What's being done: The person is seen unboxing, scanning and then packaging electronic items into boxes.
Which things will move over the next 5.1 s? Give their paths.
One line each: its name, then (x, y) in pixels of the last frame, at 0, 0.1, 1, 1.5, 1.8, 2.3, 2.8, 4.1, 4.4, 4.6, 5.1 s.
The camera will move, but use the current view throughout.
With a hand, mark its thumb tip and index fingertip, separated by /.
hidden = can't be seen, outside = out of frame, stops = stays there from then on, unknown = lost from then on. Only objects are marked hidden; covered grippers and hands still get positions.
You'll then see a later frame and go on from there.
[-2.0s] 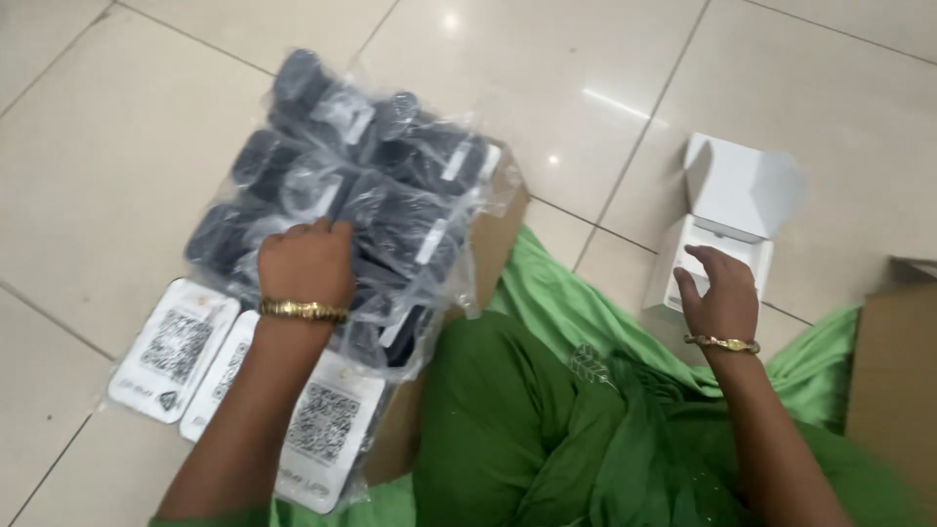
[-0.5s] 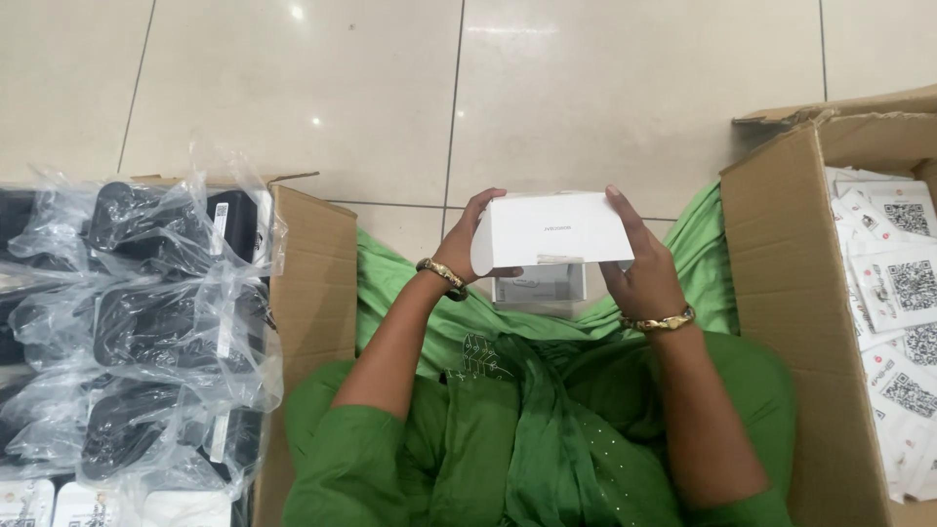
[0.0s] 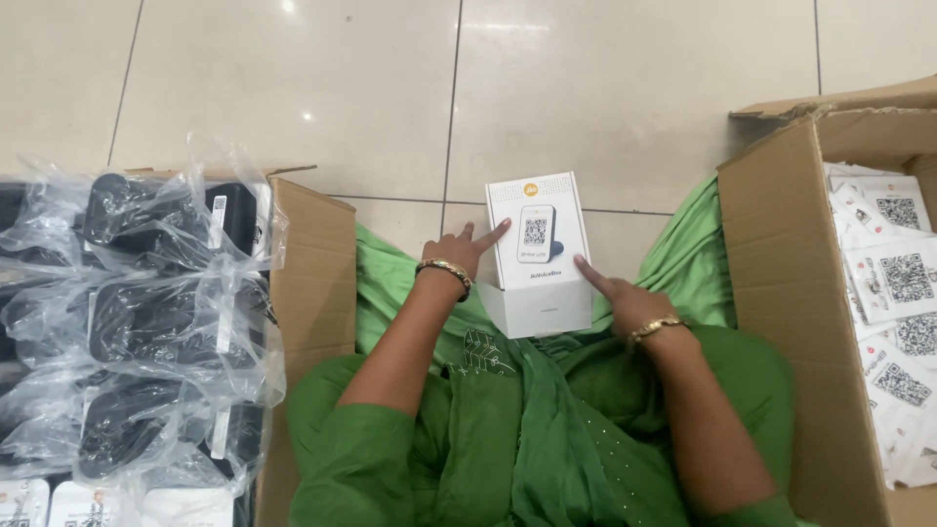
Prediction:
white product box: (537, 249) (537, 239) (529, 226) (555, 214) (750, 224) hidden hidden hidden hidden hidden hidden
left hand: (460, 263)/(508, 221) (472, 246)/(499, 206) (500, 291)/(475, 208) (516, 265)/(519, 204) (678, 270)/(709, 207) (842, 471)/(910, 455) (612, 342)/(629, 317) (494, 224)/(463, 205) (505, 228)/(476, 202) (521, 309)/(503, 268) (522, 360)/(492, 322)
right hand: (626, 309)/(577, 255) (600, 290)/(577, 243) (558, 290)/(585, 213) (574, 249)/(607, 219) (769, 283)/(781, 255) unknown

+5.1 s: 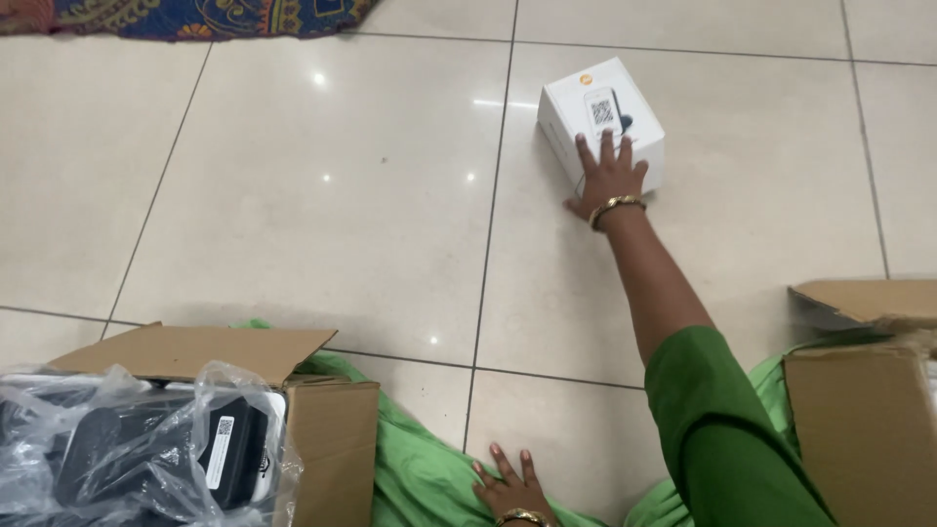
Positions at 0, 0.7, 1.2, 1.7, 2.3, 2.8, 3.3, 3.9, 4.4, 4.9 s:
white product box: (600, 126) (604, 425) (607, 419) (618, 422) (615, 378) (594, 342) (594, 342) (614, 370) (622, 346) outside
QR code card: hidden hidden hidden hidden (621, 448) (734, 365) outside stops
plastic-wrapped QR speaker: hidden hidden hidden hidden hidden (593, 380) (593, 380) (605, 402) (641, 378) outside
left hand: outside/(518, 477) (570, 445)/(536, 392) (585, 467)/(548, 441) (606, 492)/(558, 434) (594, 441)/(552, 362) (747, 461)/(733, 402) (725, 505)/(733, 470) (591, 473)/(562, 397) (622, 462)/(592, 380) outside/(516, 444)
right hand: (563, 212)/(578, 141) (613, 445)/(644, 410) (613, 477)/(660, 436) (634, 481)/(679, 440) (675, 419)/(726, 366) (803, 455)/(840, 431) outside (598, 376)/(658, 362) (646, 329)/(675, 320) unknown

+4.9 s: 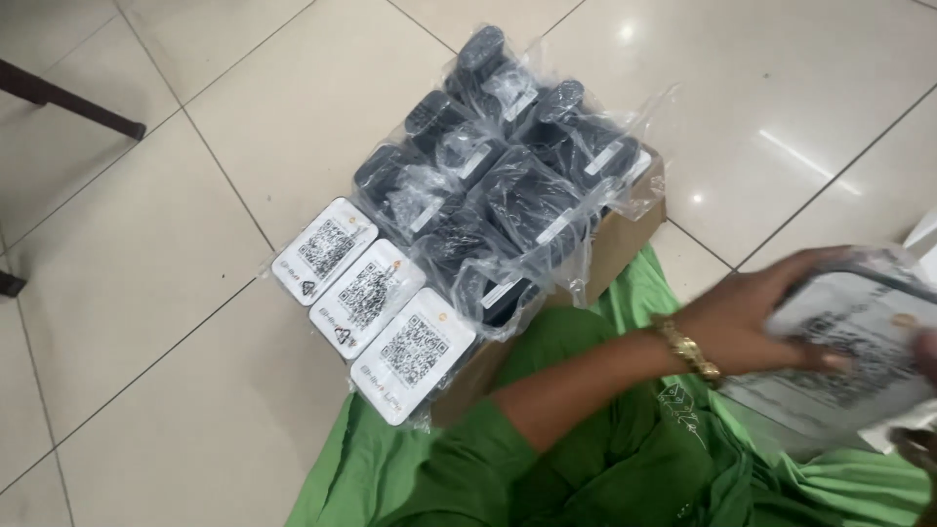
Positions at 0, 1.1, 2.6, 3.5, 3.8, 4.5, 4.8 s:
white product box: (900, 417) (900, 417) (882, 345) (854, 363) (857, 373) (896, 401) (898, 403)
plastic-wrapped QR speaker: (846, 348) (328, 246) (316, 232) hidden hidden hidden hidden
left hand: (838, 372)/(838, 251) (385, 238)/(366, 204) (755, 394)/(761, 343) (763, 357)/(736, 328) (740, 347)/(754, 313) (760, 356)/(805, 278) (756, 339)/(810, 279)

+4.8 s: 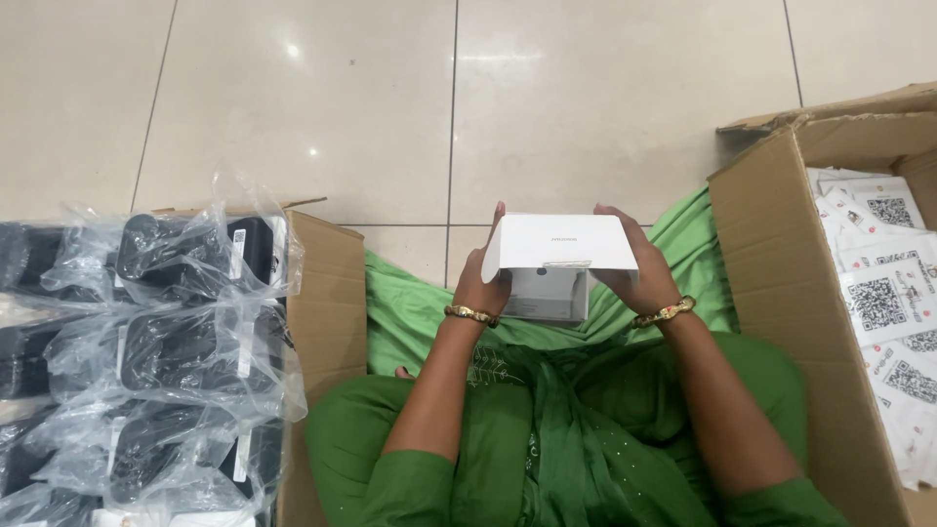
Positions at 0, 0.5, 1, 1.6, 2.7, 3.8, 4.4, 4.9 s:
white product box: (553, 266) (553, 277) (532, 275) (534, 243) (554, 247) hidden hidden hidden
left hand: (500, 265)/(488, 202) (496, 266)/(506, 222) (436, 245)/(434, 237) (522, 294)/(491, 283) (522, 311)/(498, 251) (597, 341)/(615, 304) (559, 316)/(549, 275) (508, 269)/(500, 227)
right hand: (587, 263)/(600, 211) (616, 293)/(594, 232) (582, 277)/(580, 242) (559, 294)/(572, 282) (566, 313)/(598, 233) unknown

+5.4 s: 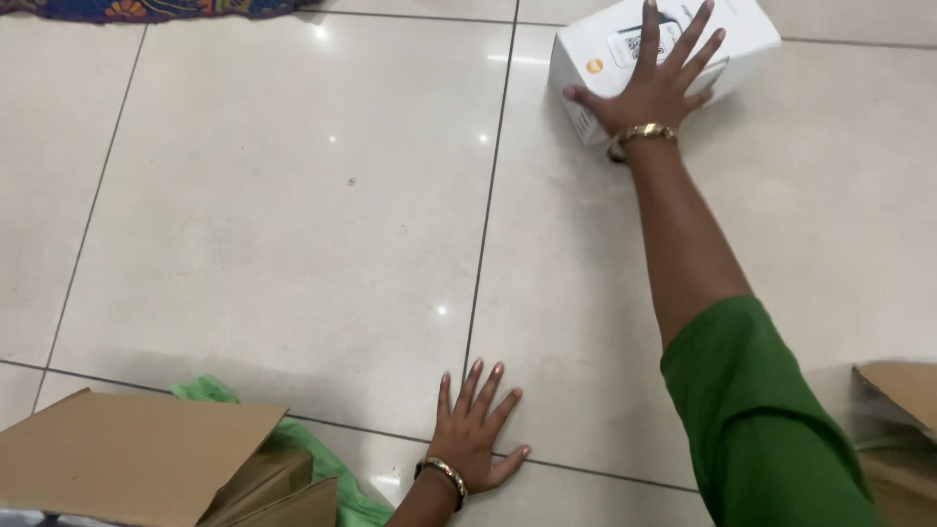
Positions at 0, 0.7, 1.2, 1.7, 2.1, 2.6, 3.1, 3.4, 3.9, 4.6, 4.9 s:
white product box: (659, 62) (545, 360) outside (585, 455) (609, 512) (609, 512) (609, 512) (580, 445) (594, 435) (600, 504) (600, 504)
QR code card: hidden hidden hidden (578, 382) (603, 437) outside outside stops
plastic-wrapped QR speaker: hidden hidden hidden outside outside outside outside (589, 496) (594, 481) outside outside
left hand: (523, 449)/(516, 389) (512, 388)/(516, 379) outside (560, 456)/(531, 397) (530, 440)/(532, 404) outside outside/(605, 479) (560, 512)/(515, 424) (572, 509)/(534, 415) outside outside
right hand: (563, 97)/(652, 3) (574, 422)/(623, 377) outside (611, 448)/(652, 406) (648, 473)/(645, 462) outside outside (586, 437)/(625, 391) (583, 410)/(642, 373) outside outside

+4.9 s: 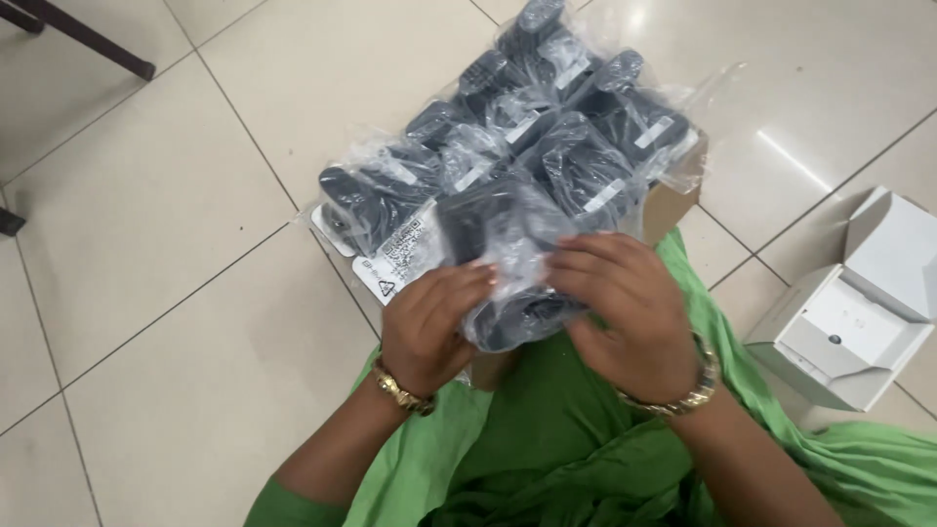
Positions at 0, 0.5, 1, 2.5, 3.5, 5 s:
white product box: (849, 322) (849, 322) (849, 322) (828, 351) (784, 354) (795, 304)
plastic-wrapped QR speaker: (509, 263) (414, 254) (397, 263) (397, 263) (397, 263) hidden
left hand: (457, 312)/(489, 280) (449, 286)/(445, 244) (512, 294)/(475, 259) (737, 330)/(827, 265) (711, 294)/(779, 296) (706, 325)/(742, 259)
right hand: (574, 303)/(555, 277) (518, 316)/(513, 289) (791, 367)/(810, 342) (873, 429)/outside (800, 386)/(836, 359) (764, 375)/(830, 334)

